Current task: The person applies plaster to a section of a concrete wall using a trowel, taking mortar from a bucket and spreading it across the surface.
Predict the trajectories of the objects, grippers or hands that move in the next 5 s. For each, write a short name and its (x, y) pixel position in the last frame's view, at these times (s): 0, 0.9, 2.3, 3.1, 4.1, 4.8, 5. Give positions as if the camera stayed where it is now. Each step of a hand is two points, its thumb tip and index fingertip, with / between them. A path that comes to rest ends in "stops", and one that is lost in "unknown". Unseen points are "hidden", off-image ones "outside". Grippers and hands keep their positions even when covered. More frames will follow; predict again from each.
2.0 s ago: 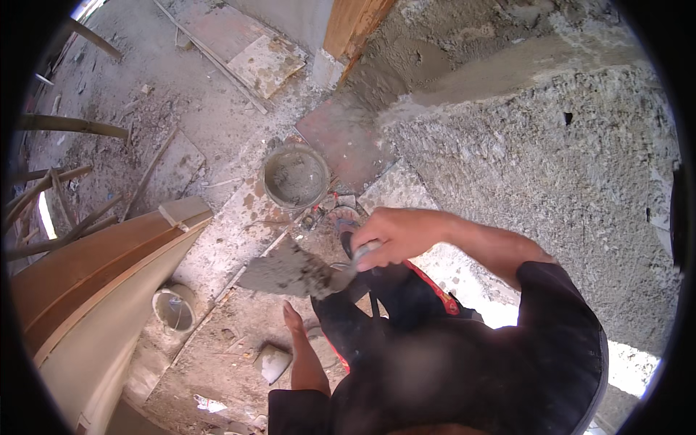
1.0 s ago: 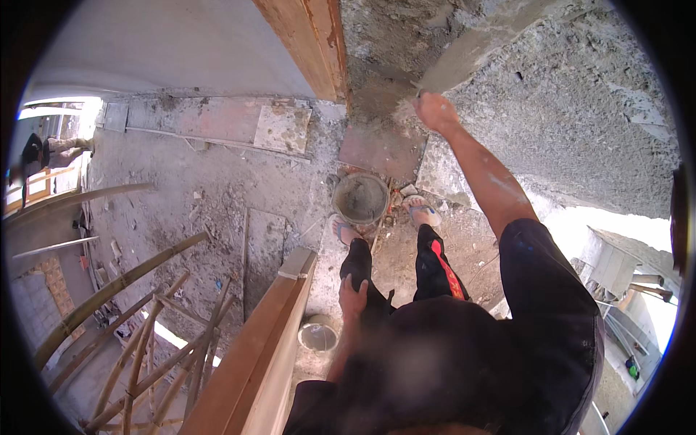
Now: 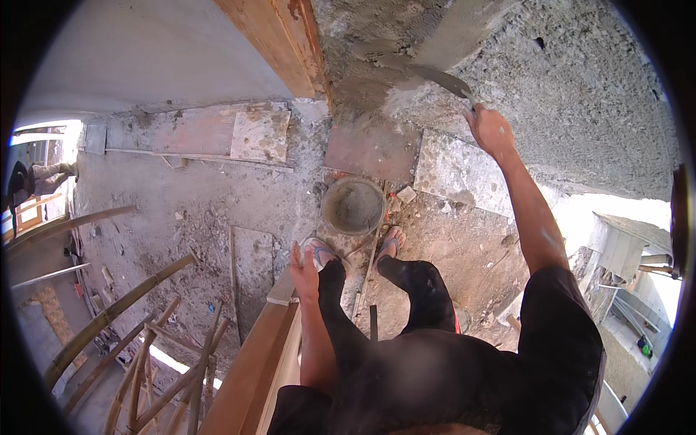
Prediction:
pointed steel trowel with wooden handle: (448, 84) (395, 28) (389, 194) (377, 186) (340, 145) (371, 16) outside
grey mortar bucket: (353, 207) (356, 198) (371, 194) (345, 201) stops
left hand: (309, 248)/(296, 242) (322, 191)/(317, 197) (359, 181)/(354, 175) (305, 180)/(297, 177) (262, 224)/(252, 220) (338, 171)/(326, 157) (332, 174)/(321, 161)
right hand: (468, 114)/(477, 117) (420, 53)/(436, 59) (399, 211)/(402, 202) (395, 195)/(403, 190) (364, 152)/(368, 156) (411, 35)/(423, 32) (417, 4)/outside

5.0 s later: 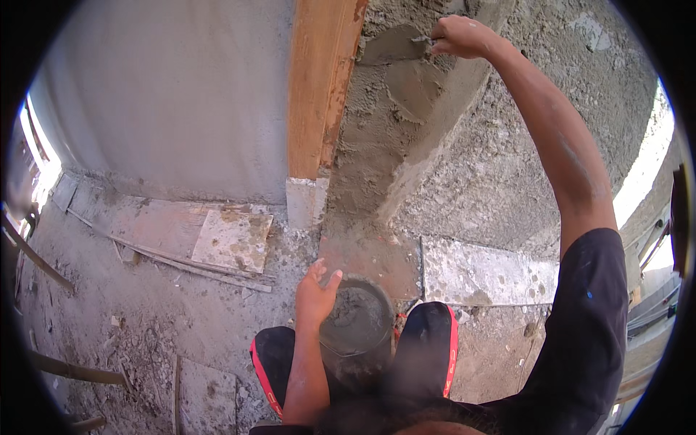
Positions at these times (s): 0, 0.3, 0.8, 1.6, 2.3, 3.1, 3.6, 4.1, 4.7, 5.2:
pointed steel trowel with wooden handle: (400, 45) (450, 38) (366, 142) (458, 192) (385, 312) (389, 313) (554, 340) (525, 112) (475, 70) (553, 159)
grey mortar bucket: (355, 316) (355, 316) (355, 316) (355, 316) (373, 305) (376, 304) (353, 364) outside (456, 429) (630, 120)
left hand: (341, 274)/(322, 261) (337, 281)/(318, 267) (336, 284)/(314, 270) (316, 334)/(310, 344) (348, 315)/(339, 318) (356, 315)/(352, 323) (336, 399)/(323, 396) outside outside unknown
right hand: (439, 48)/(441, 39) (479, 61)/(481, 64) (369, 174)/(376, 174) (461, 223)/(465, 217) (407, 318)/(409, 310) (422, 315)/(421, 309) (607, 272)/(594, 259) (567, 116)/(570, 132) (508, 95)/(505, 96) (590, 167)/(571, 163)

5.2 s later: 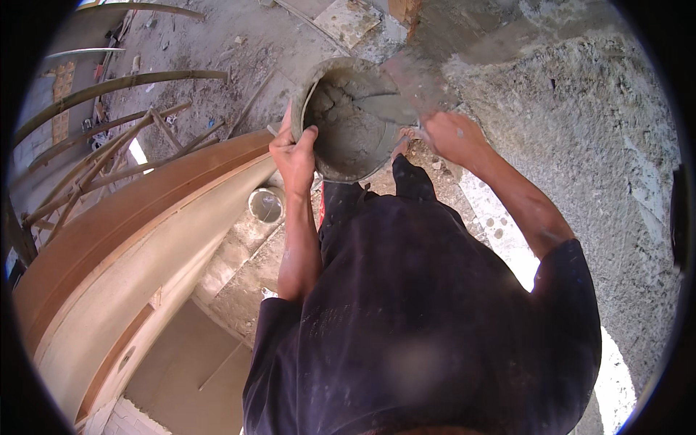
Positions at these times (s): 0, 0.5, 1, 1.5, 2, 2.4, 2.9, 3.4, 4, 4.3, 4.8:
pointed steel trowel with wooden handle: (391, 109) (374, 152) (342, 125) (311, 139) (390, 97) (424, 61) (347, 117) (297, 123) (468, 93) (451, 85) (435, 31)
grey mortar bucket: (353, 117) (358, 118) (325, 117) (271, 116) (312, 113) (360, 73) (331, 76) (280, 93) (303, 127) (305, 101) (300, 122)
left hand: (313, 130)/(307, 105) (323, 116)/(327, 94) (284, 118)/(287, 108) (244, 123)/(244, 111) (280, 113)/(280, 97) (319, 69)/(326, 57) (289, 71)/(297, 68) (243, 94)/(245, 81) (268, 130)/(269, 121) (267, 105)/(269, 98) (268, 127)/(269, 117)
right hand: (424, 139)/(433, 131) (409, 171)/(408, 155) (371, 141)/(379, 132) (362, 140)/(372, 142) (431, 122)/(439, 116) (461, 109)/(466, 104) (378, 140)/(388, 131) (332, 148)/(346, 137) (490, 124)/(499, 139) (448, 124)/(459, 126) (437, 58)/(447, 59)

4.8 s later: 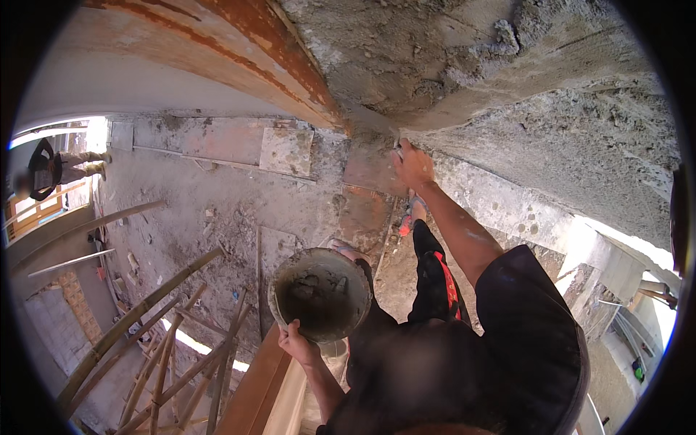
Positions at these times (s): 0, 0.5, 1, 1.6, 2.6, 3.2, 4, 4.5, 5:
pointed steel trowel with wooden handle: (375, 123) (420, 113) (420, 119) (385, 123) (377, 237) (303, 308) (387, 317) (470, 120) (489, 129)
grey mortar bucket: (320, 295) (341, 257) (316, 272) (344, 287) (313, 294) (269, 302) (290, 294) (320, 265) (317, 276)
left hand: (298, 320)/(293, 310) (310, 283)/(308, 284) (292, 301)/(288, 292) (320, 308)/(315, 297) (277, 290)/(280, 264) (259, 317)/(258, 298) (270, 306)/(259, 288) (290, 290)/(284, 275) (288, 299)/(286, 287)
right hand: (396, 151)/(404, 143) (450, 142)/(462, 132) (439, 168)/(445, 163) (405, 142)/(413, 133) (411, 285)/(425, 263) (339, 337)/(343, 318) (450, 294)/(469, 291) (496, 188)/(506, 173) (503, 181)/(514, 171)

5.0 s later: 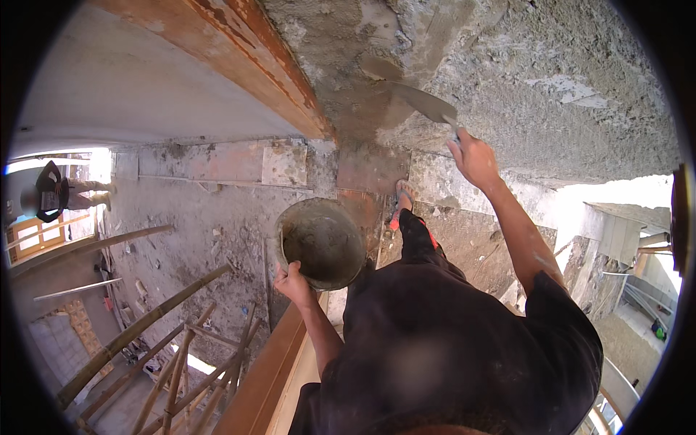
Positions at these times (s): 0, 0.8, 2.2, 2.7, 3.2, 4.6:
pointed steel trowel with wooden handle: (430, 107) (328, 207) (360, 295) (383, 201) (337, 216) (424, 182)
grey mortar bucket: (320, 244) (293, 251) (293, 268) (322, 248) (292, 266) (427, 358)
left hand: (297, 265)/(294, 256) (268, 255)/(268, 238) (276, 290)/(268, 281) (297, 261)/(292, 248) (262, 266)/(263, 250) (434, 368)/(427, 371)
right hand: (448, 140)/(457, 133) (362, 239)/(372, 223) (393, 285)/(396, 269) (413, 241)/(419, 221) (358, 254)/(358, 243) (448, 202)/(451, 197)

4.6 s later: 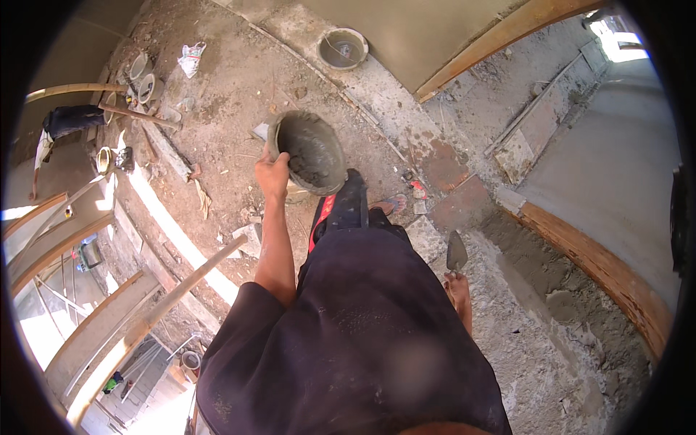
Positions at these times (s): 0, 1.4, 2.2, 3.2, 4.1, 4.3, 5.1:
pointed steel trowel with wooden handle: (456, 256) (375, 96) (375, 96) (386, 101) (391, 90) (391, 82) (381, 89)
grey mortar bucket: (307, 152) (371, 92) (372, 89) (381, 87) (384, 90) (384, 94) (375, 90)
small plastic water scoop: (343, 49) (347, 53) (370, 73) (337, 54) stops
left hand: (285, 154)/(280, 140) (356, 93)/(351, 92) (347, 79)/(352, 80) (368, 77)/(364, 76) (380, 76)/(374, 70) (378, 79)/(374, 73) (366, 76)/(366, 71)
right hand: (445, 271)/(445, 275) (346, 48)/(350, 47) (376, 72)/(378, 65) (398, 111)/(407, 107) (406, 99)/(410, 99) (410, 94)/(414, 93) (397, 104)/(400, 102)

